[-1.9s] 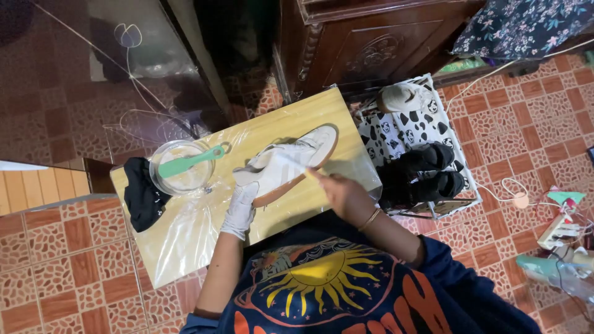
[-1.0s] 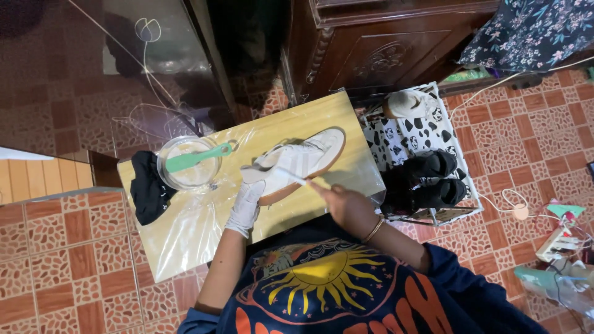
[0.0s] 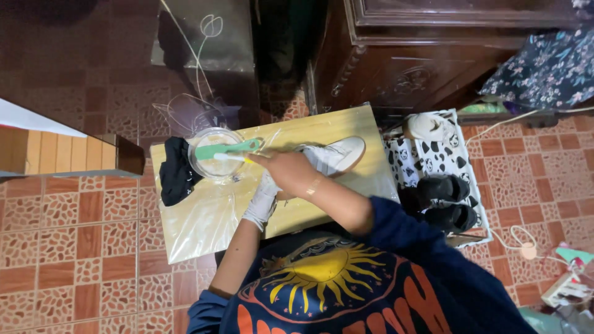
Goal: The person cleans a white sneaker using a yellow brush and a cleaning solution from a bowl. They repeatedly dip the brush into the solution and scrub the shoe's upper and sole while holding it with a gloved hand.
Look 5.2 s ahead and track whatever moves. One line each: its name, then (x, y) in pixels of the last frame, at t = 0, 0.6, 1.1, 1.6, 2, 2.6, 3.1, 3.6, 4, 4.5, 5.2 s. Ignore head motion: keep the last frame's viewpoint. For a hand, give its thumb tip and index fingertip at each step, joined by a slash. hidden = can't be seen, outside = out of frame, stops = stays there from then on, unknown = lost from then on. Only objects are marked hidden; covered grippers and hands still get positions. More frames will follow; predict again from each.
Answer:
white sneaker with brown sole: (321, 160) (316, 165) (314, 165) (315, 161) (315, 165) (314, 165) (313, 165) (317, 156) (320, 157) (313, 171) (310, 170)
yellow and white toothbrush: (249, 161) (303, 190) (296, 183) (301, 173) (314, 184) (331, 176) (328, 185) (270, 166) (256, 158) (371, 186) (347, 179)
left hand: (287, 180)/(276, 158) (305, 193)/(294, 166) (302, 189)/(300, 172) (299, 188)/(293, 168) (299, 193)/(292, 171) (292, 191)/(288, 173) (295, 189)/(288, 167) (294, 191)/(291, 175) (292, 188)/(287, 172) (294, 195)/(257, 159) (285, 188)/(258, 156)
right hand: (283, 197)/(246, 154) (324, 200)/(305, 184) (320, 191)/(298, 180) (322, 180)/(304, 168) (335, 194)/(319, 181) (346, 188)/(335, 173) (342, 196)/(330, 182) (289, 188)/(276, 160) (274, 163)/(256, 154) (381, 198)/(376, 182) (356, 191)/(349, 178)

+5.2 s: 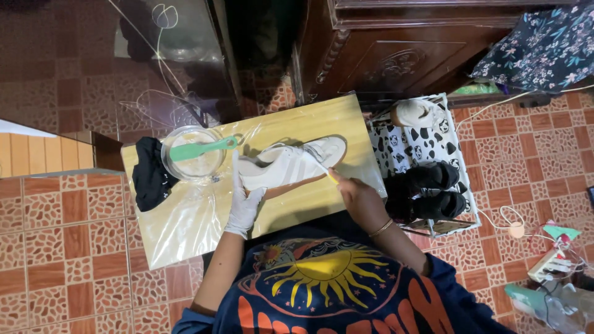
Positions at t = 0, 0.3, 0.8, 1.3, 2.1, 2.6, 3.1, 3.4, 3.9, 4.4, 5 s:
white sneaker with brown sole: (291, 167) (291, 166) (292, 167) (292, 166) (291, 167) (274, 166) (282, 161) (275, 175) (289, 176) (289, 176) (286, 170)
yellow and white toothbrush: (330, 175) (333, 173) (322, 180) (322, 194) (332, 175) (307, 172) (217, 165) (279, 159) (326, 198) (350, 174) (335, 188)
left hand: (265, 187)/(235, 154) (264, 187)/(237, 156) (263, 184)/(235, 156) (263, 184)/(236, 154) (262, 186)/(250, 167) (275, 200)/(253, 167) (266, 201)/(256, 181) (271, 203)/(264, 181) (274, 201)/(277, 190) (283, 185)/(263, 189) (276, 205)/(268, 179)
right hand: (339, 188)/(332, 174) (342, 186)/(335, 175) (330, 195)/(323, 185) (334, 206)/(323, 194) (341, 189)/(334, 171) (319, 182)/(307, 169) (232, 169)/(224, 165) (290, 170)/(275, 151) (339, 213)/(328, 198) (360, 188)/(352, 177) (343, 203)/(347, 204)

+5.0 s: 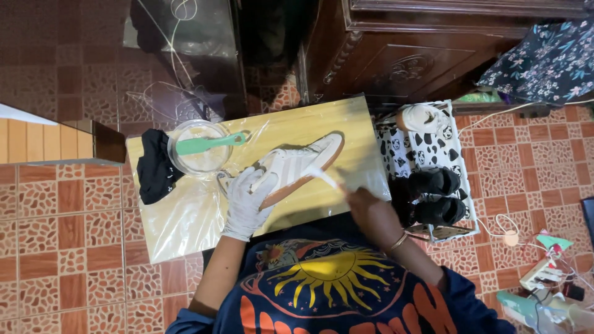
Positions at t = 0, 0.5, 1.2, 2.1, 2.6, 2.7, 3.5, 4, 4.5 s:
yellow and white toothbrush: (340, 188) (355, 171) (353, 172) (330, 185) (333, 172) (322, 182) (342, 173) (328, 189) (342, 170)
left hand: (279, 203)/(273, 176) (277, 200)/(274, 177) (281, 201)/(267, 171) (286, 202)/(258, 167) (287, 197)/(262, 171) (287, 198)/(263, 171) (288, 198)/(273, 184) (289, 189)/(270, 185) (282, 186)/(265, 185)
right hand: (347, 205)/(351, 205) (359, 190)/(362, 187) (356, 192)/(357, 186) (339, 202)/(334, 193) (341, 187)/(333, 172) (332, 199)/(325, 191) (353, 191)/(347, 179) (346, 204)/(327, 186) (352, 182)/(341, 169)

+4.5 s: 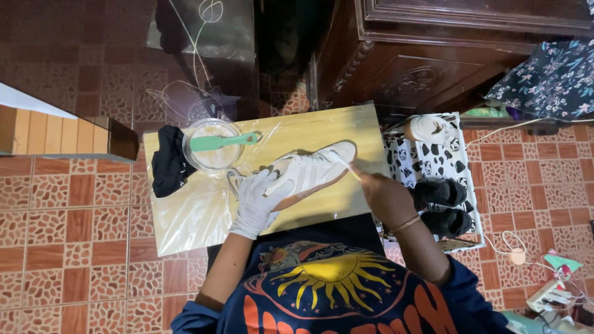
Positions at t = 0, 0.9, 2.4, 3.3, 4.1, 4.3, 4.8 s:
yellow and white toothbrush: (352, 171) (242, 161) (330, 193) (325, 180) (303, 190) (306, 187) (291, 179)
left hand: (294, 183)/(277, 181) (287, 186)/(282, 174) (297, 183)/(280, 183) (284, 191)/(283, 175) (272, 197)/(260, 165) (273, 189)/(257, 157) (290, 191)/(242, 158)
right hand: (362, 183)/(351, 170) (273, 199)/(249, 164) (341, 218)/(344, 208) (331, 192)/(322, 174) (314, 206)/(305, 193) (314, 205)/(307, 195) (306, 193)/(292, 177)

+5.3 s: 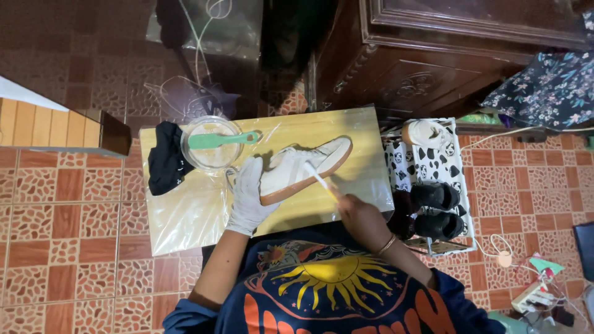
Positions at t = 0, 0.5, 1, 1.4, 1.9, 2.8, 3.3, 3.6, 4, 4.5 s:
white sneaker with brown sole: (300, 170) (297, 164) (297, 162) (294, 164) (301, 156) (297, 162) stops
yellow and white toothbrush: (328, 187) (295, 202) (309, 197) (318, 170) (240, 160) (312, 201) (314, 195) (294, 211) (291, 207) (301, 201)
left hand: (288, 196)/(257, 162) (271, 165)/(260, 155) (286, 192)/(265, 162) (278, 170)/(252, 156) (286, 191)/(262, 161) (286, 196)/(262, 161) (285, 191)/(263, 161) stops
right hand: (335, 209)/(335, 197) (313, 215)/(296, 203) (318, 212)/(311, 201) (326, 193)/(326, 172) (263, 193)/(247, 165) (321, 210)/(317, 206) (321, 205)/(317, 201) (301, 217)/(298, 213) (297, 214)/(296, 210) (306, 210)/(303, 206)

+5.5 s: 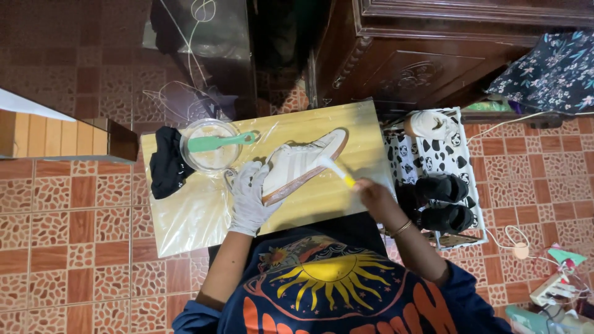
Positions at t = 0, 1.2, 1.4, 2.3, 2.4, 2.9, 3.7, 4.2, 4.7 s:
white sneaker with brown sole: (297, 166) (286, 179) (281, 185) (300, 175) stops
yellow and white toothbrush: (347, 179) (303, 155) (244, 152) (352, 196) (361, 188) (350, 190) (347, 202) (357, 191) (364, 184)
left hand: (286, 196)/(269, 168) (273, 206)/(259, 182) (275, 205)/(261, 181) (287, 205)/(277, 178) (285, 200)/(277, 178) (284, 201)/(279, 182) (287, 203)/(278, 182) (284, 202)/(263, 163) (282, 199)/(263, 164)
right hand: (360, 189)/(353, 188) (315, 169)/(307, 150) (261, 161)/(247, 149) (356, 206)/(353, 195) (363, 197)/(363, 187) (354, 200)/(352, 191) (349, 210)/(349, 199) (358, 203)/(358, 195) (364, 197)/(364, 185)

